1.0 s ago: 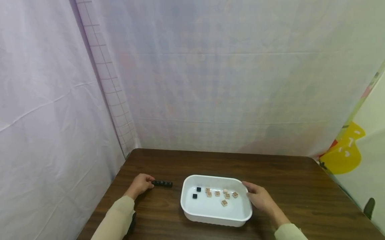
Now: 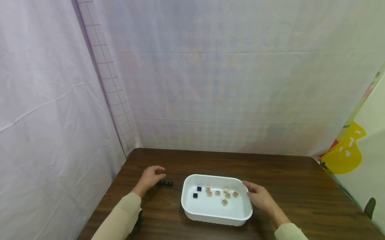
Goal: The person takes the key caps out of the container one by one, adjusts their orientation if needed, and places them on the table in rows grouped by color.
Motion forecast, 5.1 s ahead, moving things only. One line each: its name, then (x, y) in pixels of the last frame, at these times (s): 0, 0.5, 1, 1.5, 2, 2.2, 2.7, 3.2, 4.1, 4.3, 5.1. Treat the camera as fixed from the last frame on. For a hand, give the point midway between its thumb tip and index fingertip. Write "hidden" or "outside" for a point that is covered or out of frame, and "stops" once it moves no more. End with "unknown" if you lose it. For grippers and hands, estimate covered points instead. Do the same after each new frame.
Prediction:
black key cap: (196, 195) (196, 195) (196, 195) (196, 195) (196, 195) (196, 195) (197, 191) (200, 180) (201, 180) (200, 180) (195, 176)
left hand: (171, 171) (190, 174) (200, 182) (203, 191) (201, 194) (201, 194) (202, 191) (206, 180) (205, 180) (204, 179) (202, 174)

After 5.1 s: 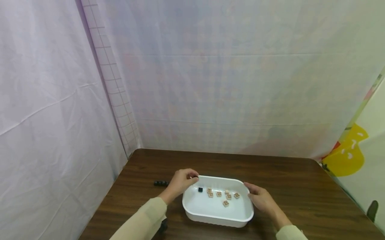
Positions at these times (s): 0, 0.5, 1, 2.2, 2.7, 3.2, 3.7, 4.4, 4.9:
black key cap: (196, 177) (178, 172) (156, 172) (152, 181) (152, 182) (149, 178) (151, 178) (152, 182) (152, 183)
left hand: (204, 175) (186, 170) (164, 170) (158, 180) (161, 180) (156, 176) (158, 177) (159, 181) (161, 174)

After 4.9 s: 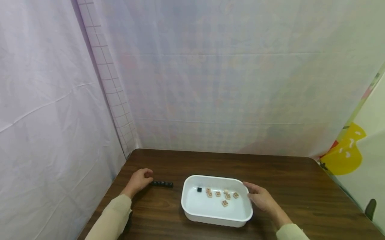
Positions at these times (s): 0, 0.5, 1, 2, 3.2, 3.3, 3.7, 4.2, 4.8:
black key cap: (199, 189) (199, 189) (199, 189) (199, 190) (188, 168) (184, 165) (169, 165) (149, 169) (145, 180)
left hand: (159, 174) (191, 174) (204, 186) (206, 190) (195, 165) (192, 164) (177, 164) (157, 168) (152, 179)

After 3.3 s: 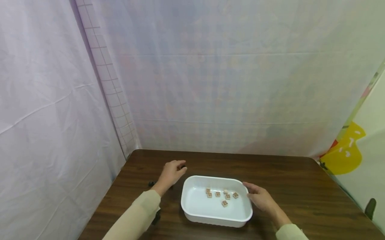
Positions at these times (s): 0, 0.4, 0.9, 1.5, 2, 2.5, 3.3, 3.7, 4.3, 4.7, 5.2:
black key cap: (183, 165) (168, 166) (148, 170) (145, 181) (146, 183) stops
beige key cap: (224, 203) (224, 203) (224, 203) (224, 203) (224, 203) (224, 203) (224, 203) (224, 203) (224, 203) (225, 202) (220, 197)
left hand: (192, 164) (177, 165) (156, 168) (151, 180) (153, 182) (154, 176) (202, 173) (224, 188) (231, 203) (228, 202) (227, 197)

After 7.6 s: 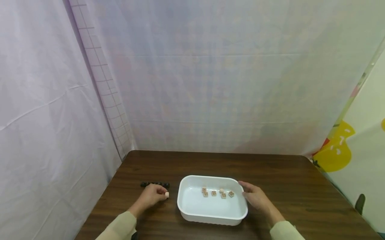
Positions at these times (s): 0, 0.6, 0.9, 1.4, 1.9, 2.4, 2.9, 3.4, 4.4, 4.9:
left hand: (174, 193) (173, 195) (172, 196) (175, 189) (188, 179) (203, 180) (212, 189) (211, 195) (212, 195) (210, 189)

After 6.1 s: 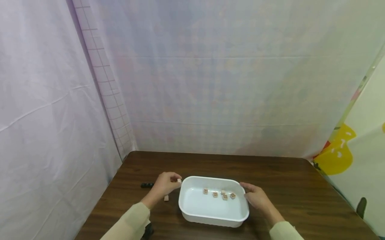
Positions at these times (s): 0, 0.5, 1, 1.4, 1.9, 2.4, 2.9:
beige key cap: (179, 181) (167, 183) (160, 193) (161, 197) stops
left hand: (187, 179) (175, 182) (167, 193) (168, 197) stops

